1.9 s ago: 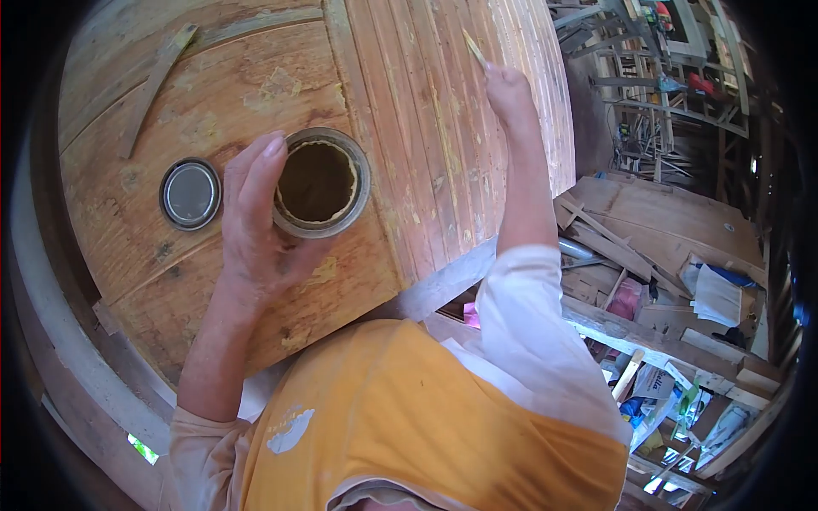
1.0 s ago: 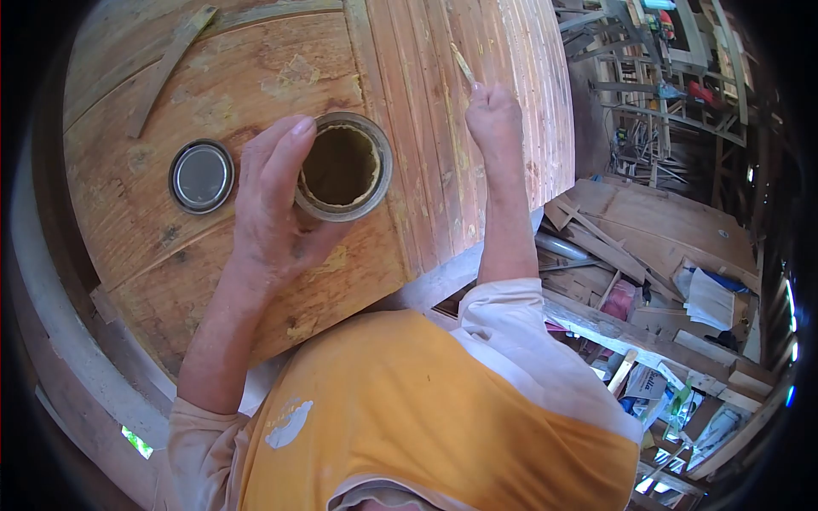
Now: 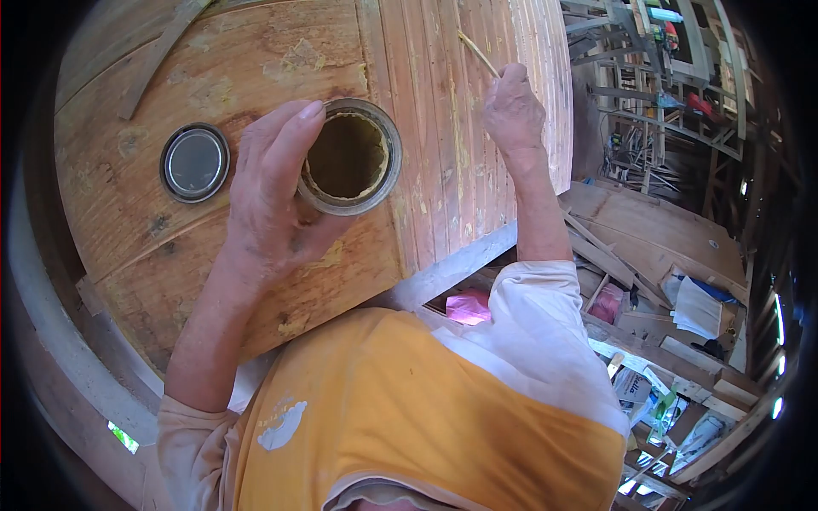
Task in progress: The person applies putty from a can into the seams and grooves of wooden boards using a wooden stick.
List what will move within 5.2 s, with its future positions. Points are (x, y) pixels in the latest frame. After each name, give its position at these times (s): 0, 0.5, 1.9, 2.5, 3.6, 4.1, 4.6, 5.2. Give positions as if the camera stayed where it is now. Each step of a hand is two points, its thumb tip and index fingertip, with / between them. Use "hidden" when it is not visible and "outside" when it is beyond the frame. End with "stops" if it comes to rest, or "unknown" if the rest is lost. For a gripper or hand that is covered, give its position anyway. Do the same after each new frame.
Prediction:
right hand: (492, 82)/(507, 82) (496, 80)/(509, 83) (482, 81)/(484, 101) (476, 80)/(483, 87) (489, 79)/(499, 87) (493, 83)/(507, 85) (489, 80)/(500, 82) (483, 81)/(489, 84)

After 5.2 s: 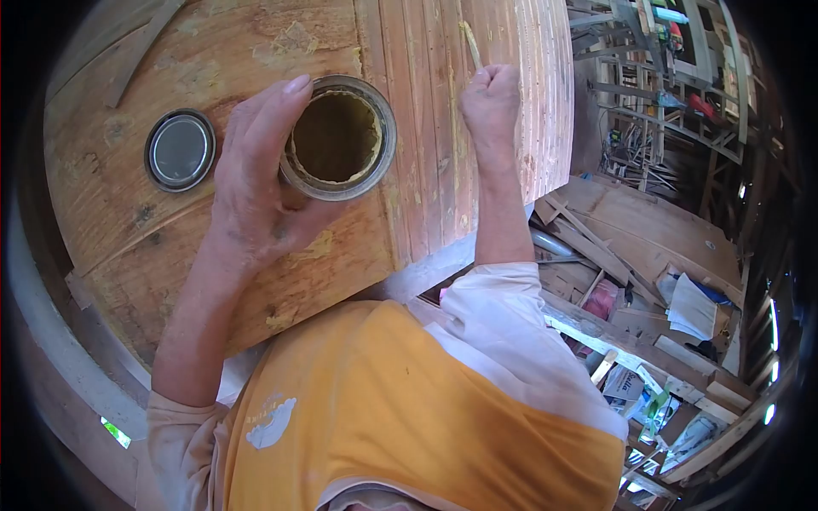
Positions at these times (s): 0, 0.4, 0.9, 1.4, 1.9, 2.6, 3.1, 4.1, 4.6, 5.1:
round metal can lid: (180, 151) (180, 151) (180, 151) (180, 151) (180, 151) (180, 151) (180, 151) (180, 151) (193, 154) (153, 196)
thin wooden putty stick: (473, 47) (468, 47) (467, 46) (466, 35) (466, 44) (476, 31) (473, 26) (487, 56) (479, 40) (475, 27)
left hand: (337, 179)/(304, 78) (333, 175)/(302, 79) (334, 174)/(303, 74) (334, 175)/(302, 75) (337, 175)/(303, 75) (336, 178)/(299, 77) (347, 186)/(304, 83) (238, 169)/(200, 100) (228, 169)/(183, 104) (130, 249)/(111, 152)
right hand: (484, 69)/(489, 72) (473, 75)/(483, 80) (473, 72)/(484, 79) (469, 63)/(484, 70) (470, 68)/(484, 77) (482, 55)/(491, 64) (480, 48)/(490, 60) (499, 78)/(506, 85) (484, 66)/(497, 70) (510, 61)/(513, 62)

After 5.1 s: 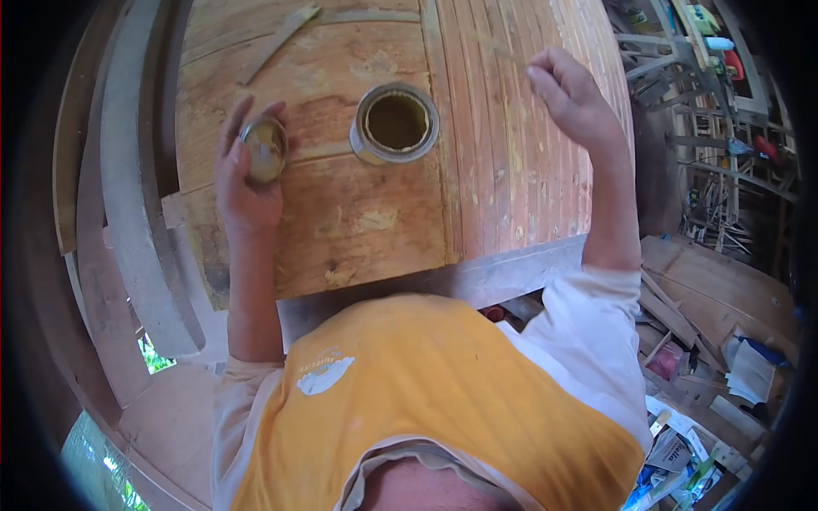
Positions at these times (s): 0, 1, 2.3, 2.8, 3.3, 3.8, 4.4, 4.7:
open metal putty can: (395, 124) (421, 140) (374, 111) stops
round metal can lid: (263, 149) (405, 160) (341, 148) stops
thin wooden putty stick: (500, 50) (420, 117) (481, 40) (477, 34) (474, 31) (482, 53) (480, 27) (484, 41)
left hand: (248, 148)/(248, 99) (425, 158)/(409, 79) (366, 140)/(346, 77) (366, 140)/(343, 82) stops
right hand: (528, 72)/(534, 74) (464, 119)/(456, 108) (489, 68)/(500, 78) (485, 61)/(493, 70) (482, 58)/(495, 66) (483, 75)/(496, 83) (490, 48)/(488, 70) (495, 59)/(496, 81)

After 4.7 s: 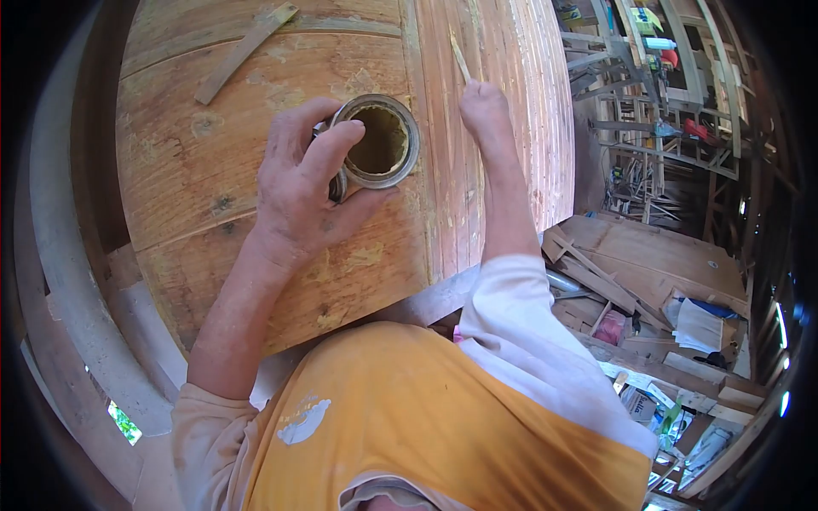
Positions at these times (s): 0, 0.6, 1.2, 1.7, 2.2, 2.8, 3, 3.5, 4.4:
thin wooden putty stick: (460, 60) (464, 38) (479, 110) (469, 120) (465, 124) (465, 132) (463, 121) (465, 119) (465, 109)
right hand: (471, 81)/(466, 100) (477, 59)/(481, 73) (492, 137)/(487, 150) (477, 147)/(485, 157) (468, 154)/(481, 166) (469, 156)/(477, 165) (465, 153)/(475, 164) (468, 145)/(474, 171) (470, 128)/(467, 150)

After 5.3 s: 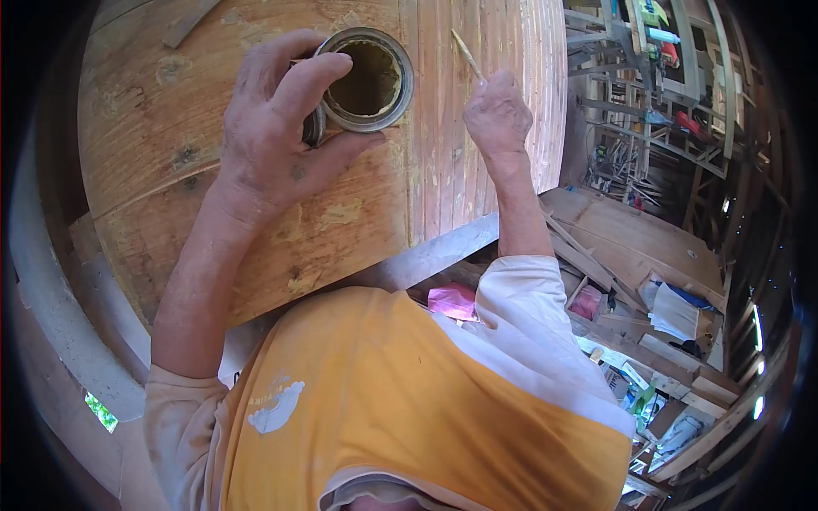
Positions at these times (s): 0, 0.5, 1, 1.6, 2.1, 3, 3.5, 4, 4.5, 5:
thin wooden putty stick: (468, 56) (479, 66) (456, 66) (458, 56) (457, 90) (462, 77) (462, 81) (459, 77) (460, 88) (459, 97)
right hand: (479, 86)/(493, 90) (490, 95)/(502, 99) (458, 92)/(463, 106) (459, 81)/(465, 99) (450, 118)/(454, 138) (465, 95)/(459, 114) (466, 100)/(463, 112) (463, 97)/(471, 114) (463, 108)/(474, 127) (462, 120)/(468, 130)

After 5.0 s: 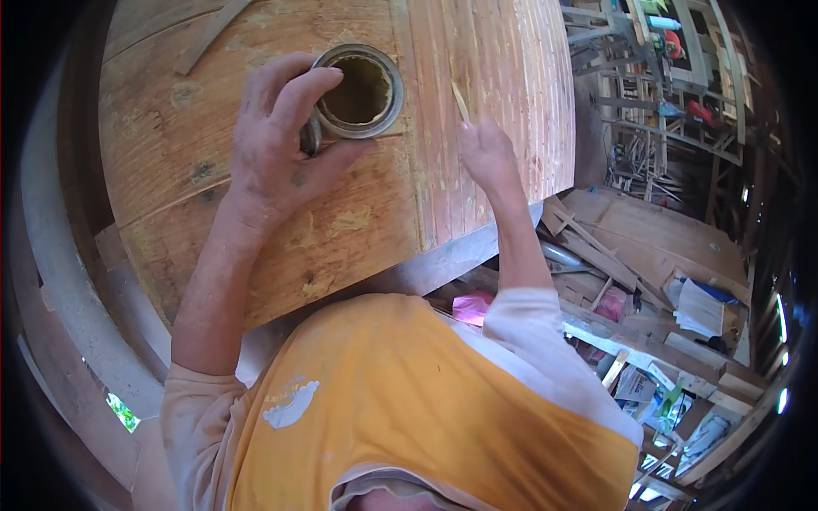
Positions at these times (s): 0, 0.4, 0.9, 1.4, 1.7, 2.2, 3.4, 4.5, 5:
open metal putty can: (357, 91) (355, 91) (353, 90) (353, 89) (354, 91) (351, 90) (401, 141) (414, 150) (369, 112)
round metal can lid: (311, 133) (311, 134) (315, 131) (315, 132) (315, 131) (315, 130) (365, 173) (382, 166) (335, 156)
thin wooden putty stick: (460, 102) (427, 62) (437, 59) (424, 57) (423, 55) (427, 33) (438, 159) (437, 172) (451, 115)
left hand: (353, 141)/(340, 71) (359, 142)/(342, 73) (352, 141)/(337, 71) (351, 141)/(336, 72) (351, 142)/(339, 73) (350, 139)/(337, 70) (376, 168)/(418, 120) (392, 182)/(433, 155) (369, 146)/(349, 102)
right hand: (465, 124)/(472, 133) (440, 87)/(447, 95) (446, 85)/(451, 94) (434, 77)/(444, 95) (428, 74)/(439, 91) (436, 58)/(445, 62) (474, 173)/(484, 172) (449, 180)/(460, 171) (465, 145)/(466, 151)

